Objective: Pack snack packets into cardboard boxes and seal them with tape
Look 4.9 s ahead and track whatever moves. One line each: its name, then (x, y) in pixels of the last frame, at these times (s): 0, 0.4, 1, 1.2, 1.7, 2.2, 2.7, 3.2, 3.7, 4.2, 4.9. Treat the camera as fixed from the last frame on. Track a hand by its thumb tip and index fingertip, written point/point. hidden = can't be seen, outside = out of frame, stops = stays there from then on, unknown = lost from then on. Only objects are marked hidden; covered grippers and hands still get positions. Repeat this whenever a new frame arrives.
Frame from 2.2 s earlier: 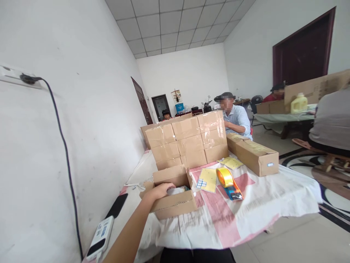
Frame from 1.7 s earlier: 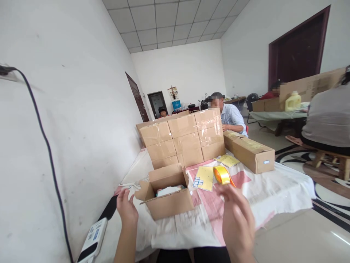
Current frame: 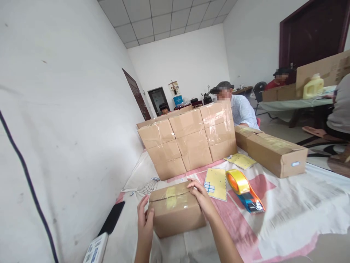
orange and blue tape dispenser with yellow roll: (244, 191) (244, 191) (242, 189) (240, 192) (239, 192) (239, 192) (238, 190) (237, 193) stops
left hand: (152, 206)/(150, 196) (175, 216)/(172, 195) (179, 218)/(175, 199) (179, 218)/(175, 198) (179, 218)/(175, 198) (178, 218)/(174, 198) (178, 218)/(174, 197) (178, 218)/(175, 197) (178, 217)/(175, 197) (181, 217)/(175, 197) (174, 189)/(175, 195)
right hand: (190, 189)/(188, 189) (196, 187)/(192, 183) (241, 186)/(246, 176) (238, 189)/(239, 189) (235, 191)/(240, 195) (233, 190)/(239, 195) (233, 190)/(239, 196) (232, 190)/(239, 197) (236, 192)/(237, 193) (232, 192)/(237, 198) (234, 186)/(233, 188)

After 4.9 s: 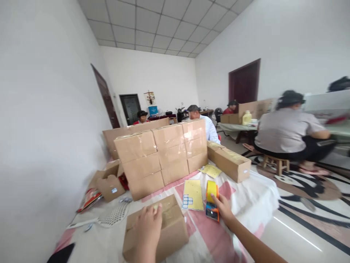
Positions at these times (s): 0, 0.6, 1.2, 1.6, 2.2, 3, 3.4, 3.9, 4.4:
orange and blue tape dispenser with yellow roll: (212, 201) (194, 195) (197, 194) (197, 198) (197, 199) (207, 196) (209, 198) (209, 198) (217, 197)
left hand: (159, 205)/(158, 212) (156, 207)/(156, 212) (167, 203)/(167, 202) (192, 199)/(194, 199) (193, 203)/(195, 213) (211, 205)/(209, 209) (214, 211)/(212, 216) (214, 217)/(213, 223) (220, 219)/(218, 225)
right hand: (211, 193)/(209, 196) (195, 190)/(192, 190) (200, 187)/(195, 184) (193, 190)/(191, 193) (196, 190)/(191, 193) (204, 185)/(202, 185) (204, 182)/(203, 186) (207, 179)/(205, 183) (214, 177)/(212, 180)

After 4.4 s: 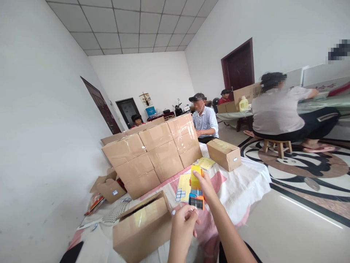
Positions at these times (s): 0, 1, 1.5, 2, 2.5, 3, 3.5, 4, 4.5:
orange and blue tape dispenser with yellow roll: (197, 188) (204, 184) stops
left hand: (199, 208)/(199, 214) (206, 206)/(205, 212) (203, 209)/(203, 214) (204, 208)/(203, 214) (204, 208)/(202, 215) (204, 207)/(202, 215) (203, 208)/(202, 215) (204, 208)/(202, 215) (206, 206)/(204, 213)
right hand: (193, 170)/(193, 173) (199, 168)/(201, 171) stops

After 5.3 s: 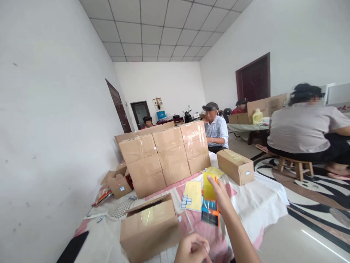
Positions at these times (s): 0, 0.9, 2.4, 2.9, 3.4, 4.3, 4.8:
orange and blue tape dispenser with yellow roll: (211, 199) (204, 204) (214, 204) (208, 204) (206, 204) (206, 204) (198, 204)
left hand: (213, 244)/(210, 251) (203, 228)/(207, 242) unknown
right hand: (207, 176)/(206, 180) (198, 190)/(196, 189) (213, 187)/(213, 190) (206, 191)/(208, 192) (206, 188)/(205, 191) (205, 188)/(203, 190) (198, 188)/(196, 190)

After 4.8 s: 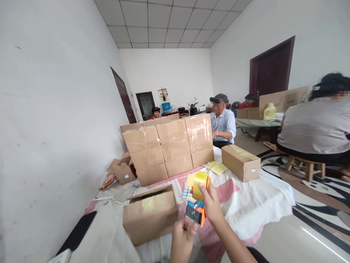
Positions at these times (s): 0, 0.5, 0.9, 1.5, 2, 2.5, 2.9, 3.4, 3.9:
orange and blue tape dispenser with yellow roll: (199, 198) (202, 200) (205, 201) (209, 200) stops
left hand: (196, 221)/(190, 234) (192, 222)/(195, 240) (196, 219)/(197, 236) (196, 220)/(201, 234) (200, 219)/(203, 234) (199, 218)/(205, 233) (196, 216)/(201, 231) stops

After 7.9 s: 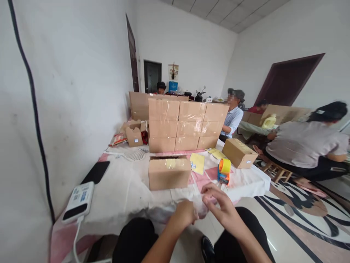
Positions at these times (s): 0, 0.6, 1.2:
strip of clear tape: (201, 208) (213, 192) (201, 152)
left hand: (198, 218)/(198, 221) (197, 210)/(197, 214) (176, 170)/(173, 165)
right hand: (205, 198)/(205, 204) (226, 171)/(227, 175) (201, 152)/(199, 158)

